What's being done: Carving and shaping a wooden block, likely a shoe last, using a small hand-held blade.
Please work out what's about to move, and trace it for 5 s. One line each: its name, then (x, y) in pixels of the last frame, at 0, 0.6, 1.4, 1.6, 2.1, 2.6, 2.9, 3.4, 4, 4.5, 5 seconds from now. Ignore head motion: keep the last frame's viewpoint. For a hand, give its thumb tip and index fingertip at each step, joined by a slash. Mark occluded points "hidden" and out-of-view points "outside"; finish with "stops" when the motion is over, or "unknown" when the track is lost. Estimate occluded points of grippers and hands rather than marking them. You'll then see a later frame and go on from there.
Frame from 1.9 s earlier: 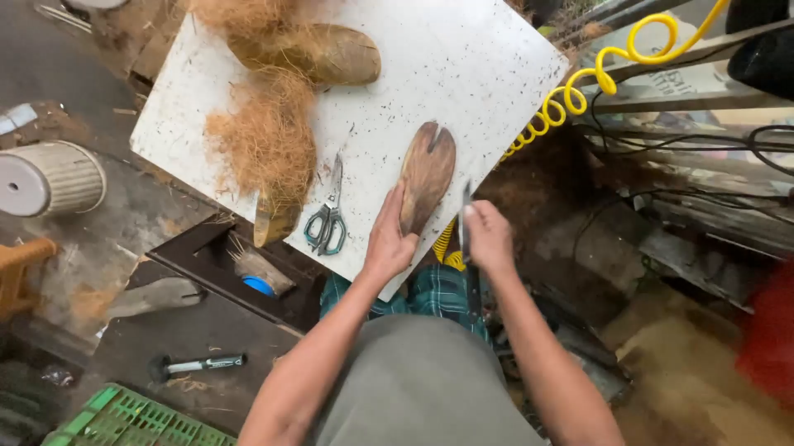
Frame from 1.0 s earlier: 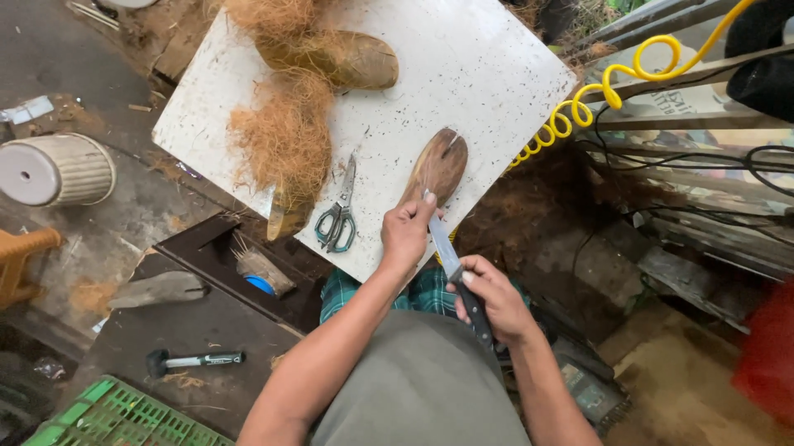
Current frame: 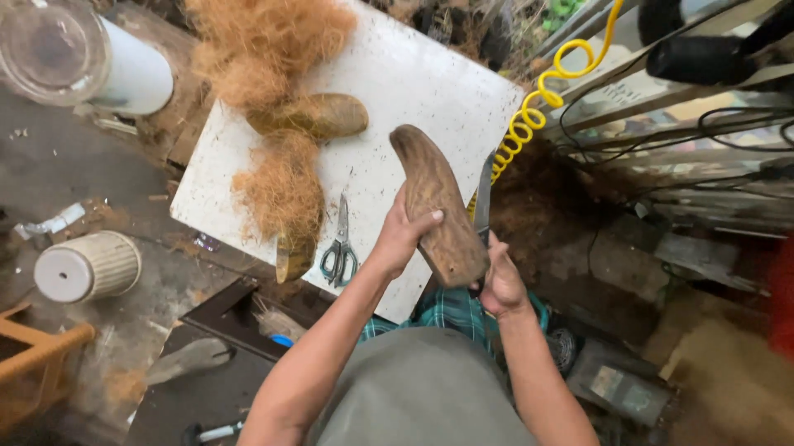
split-toe wooden shoe last: (437, 208) (471, 232) (479, 264) (472, 267) (455, 260) (423, 260) (419, 238) (415, 222) (389, 227) (393, 221) (392, 212)
black-handled knife: (481, 223) (516, 233) (523, 248) (506, 238) (498, 242) (466, 233) (461, 220) (451, 229) (435, 203) (427, 199) (417, 232)
left hand: (449, 209)/(418, 173) (408, 168)/(387, 164) (400, 169)/(402, 150) (437, 256)/(457, 227) (408, 203)/(363, 166) (364, 224)/(367, 212) (362, 234)/(352, 221) (417, 252)/(387, 221) (382, 235)/(370, 211) (370, 208)/(372, 200) (356, 204)/(367, 204)
right hand: (504, 241)/(472, 222) (521, 260)/(489, 270) (528, 303)/(489, 280) (518, 301)/(471, 286) (517, 279)/(481, 278) (483, 253)/(454, 256) (468, 240)/(443, 238) (463, 240)/(432, 255) (445, 215)/(442, 202) (437, 225)/(431, 203) (429, 250)/(419, 236)

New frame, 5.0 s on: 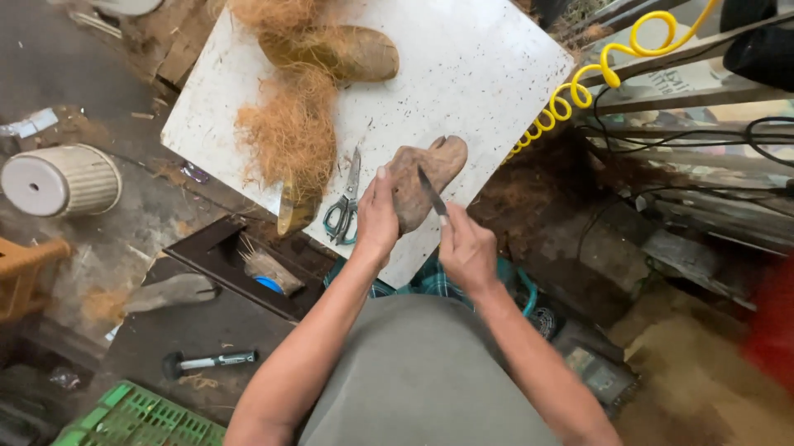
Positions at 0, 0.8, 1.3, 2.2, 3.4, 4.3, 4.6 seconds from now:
split-toe wooden shoe last: (419, 181) (421, 183) (436, 183) (441, 180) (424, 177) (453, 183) (448, 190)
black-handled knife: (438, 204) (440, 178) (450, 190) hidden (468, 146) (486, 177) (477, 181)
left hand: (386, 167)/(390, 167) (383, 166)/(392, 168) (413, 163)/(431, 154) (406, 178)/(416, 159) (380, 172)/(399, 191) (428, 181)/(425, 166) (462, 198)/(427, 189)
right hand: (447, 225)/(439, 208) (447, 203)/(447, 198) (454, 214)/(460, 214) (465, 202)/(463, 198) (477, 168)/(476, 167) (481, 161)/(480, 171) (447, 193)/(468, 189)

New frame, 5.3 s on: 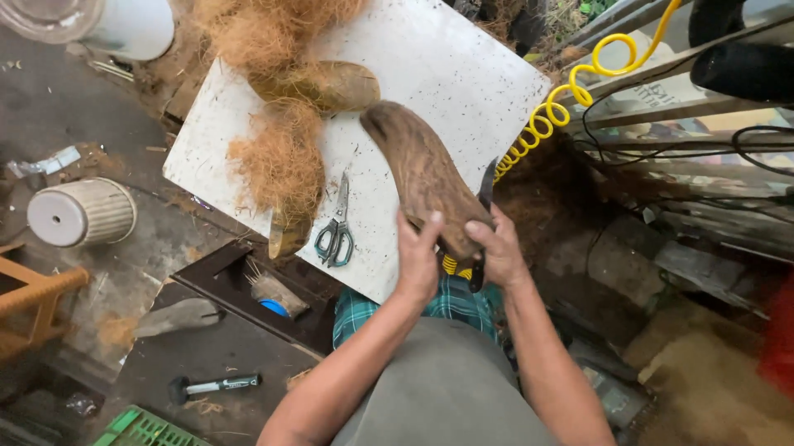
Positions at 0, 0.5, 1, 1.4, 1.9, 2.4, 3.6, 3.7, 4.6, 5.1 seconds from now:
split-toe wooden shoe last: (426, 180) (424, 220) (399, 211) (404, 207) (409, 202) (410, 203) (412, 200) (411, 199) (397, 202) (402, 209)
black-handled knife: (485, 198) (500, 189) (461, 200) (441, 190) (434, 191) (435, 198) (413, 202) (409, 203) (428, 183) (423, 188)
left hand: (460, 199)/(410, 189) (378, 230)/(376, 204) (374, 230)/(364, 208) (382, 225)/(376, 200) (392, 225)/(388, 202) (401, 227)/(393, 204) (400, 240)/(390, 204) (395, 238)/(386, 203) (378, 227)/(367, 210) (382, 239)/(376, 216)
right hand: (464, 225)/(462, 204) (504, 191)/(479, 204) (468, 210)/(466, 210) (449, 200)/(443, 190) (436, 203)/(435, 198) (439, 207)/(439, 201) (418, 216)/(419, 211) (417, 216)/(418, 214) (435, 192)/(435, 189) (434, 200)/(428, 189)

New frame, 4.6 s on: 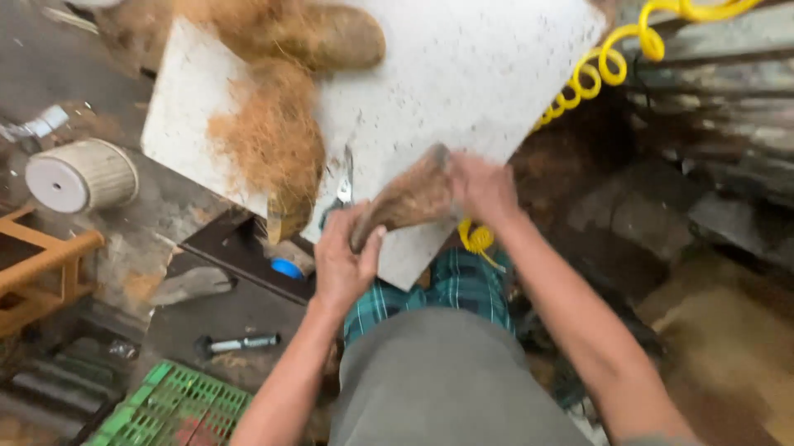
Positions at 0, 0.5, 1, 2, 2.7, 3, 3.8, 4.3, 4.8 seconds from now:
split-toe wooden shoe last: (407, 198) (412, 205) (411, 203) (407, 183) (447, 168) (446, 158) (435, 163) stops
black-handled knife: (443, 161) (437, 169) (420, 188) (497, 185) (526, 191) (523, 173) (467, 173) (458, 171) (459, 166)
left hand: (384, 228)/(371, 209) (390, 240)/(383, 216) (389, 237)/(381, 214) (366, 199)/(357, 181) (401, 176)/(384, 148) (414, 173)/(400, 142) (423, 197)/(427, 129) (416, 194)/(428, 130) (416, 194)/(430, 129)
right hand: (451, 172)/(451, 167) (450, 183)/(443, 170) (425, 201)/(427, 206) (502, 161)/(497, 156) (531, 174)/(534, 161) (527, 167)/(523, 151) (479, 174)/(474, 170) (469, 177)/(464, 174) (468, 170)/(463, 167)

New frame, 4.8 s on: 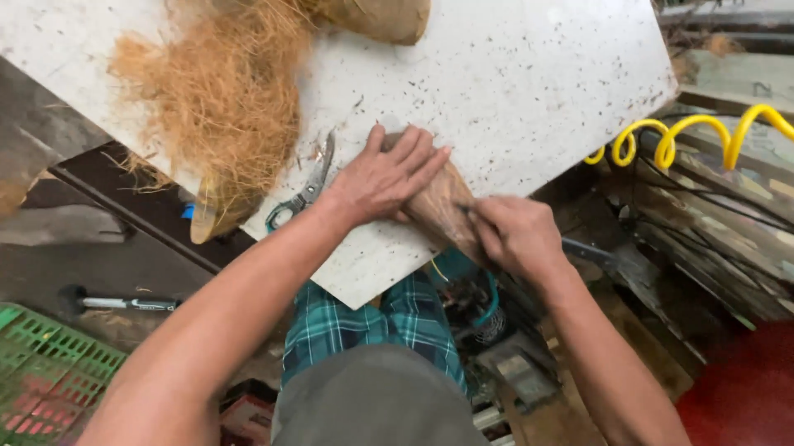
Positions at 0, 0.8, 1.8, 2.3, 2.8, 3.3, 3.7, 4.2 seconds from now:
black-handled knife: (465, 209) (467, 225) (485, 205) (485, 218) (526, 196) (526, 197) (514, 217) (518, 236)
left hand: (399, 217)/(444, 152) (396, 216)/(442, 153) (403, 210)/(450, 149) (407, 213)/(447, 152) (417, 207)/(453, 149) (418, 211)/(454, 151) (418, 206)/(458, 149) (402, 207)/(454, 147)
right hand: (475, 218)/(469, 212) (478, 237)/(479, 231) (489, 209)/(494, 210) (494, 226)/(495, 226) (528, 202)/(531, 198) (528, 202)/(531, 201) (522, 226)/(526, 228) (520, 239)/(520, 234)

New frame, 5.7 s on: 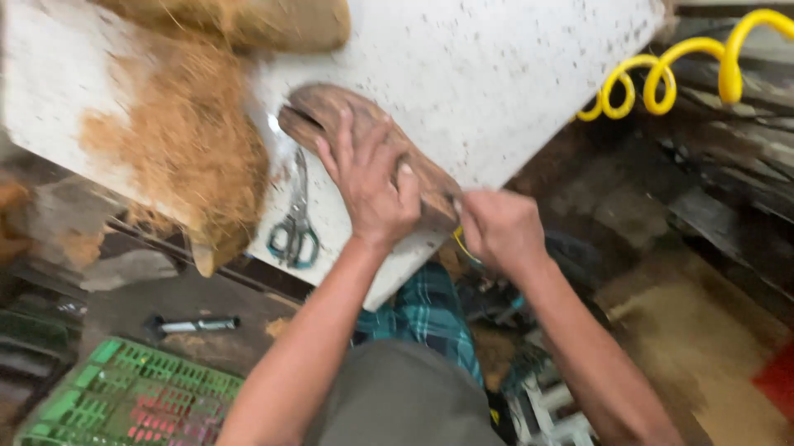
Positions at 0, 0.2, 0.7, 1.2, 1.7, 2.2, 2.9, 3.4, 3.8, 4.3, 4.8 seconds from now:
split-toe wooden shoe last: (372, 155) (368, 154) (372, 155) (375, 153) (375, 158) (422, 110) (424, 131) (415, 196) (411, 162) (391, 188) (393, 186)
black-handled knife: (453, 198) (452, 199) (456, 201) (447, 201) (478, 181) (476, 204) (493, 189) (485, 226) (486, 238) (485, 192) (485, 196)
left hand: (407, 169)/(409, 153) (398, 172)/(401, 136) (402, 171)/(400, 128) (403, 172)/(404, 133) (406, 172)/(392, 121) (475, 135)/(392, 67) (426, 155)/(404, 100) (449, 236)/(445, 192) (421, 207)/(468, 175) (438, 230)/(452, 178) (441, 223)/(453, 175)
right hand: (465, 208)/(470, 212) (464, 206)/(469, 216) (467, 207)/(461, 206) (459, 205)/(455, 204) (481, 189)/(478, 188) (482, 209)/(478, 208) (500, 199)/(494, 201) (501, 205)/(493, 206) (509, 208)/(501, 208) (489, 198)/(486, 200) (488, 207)/(486, 206)

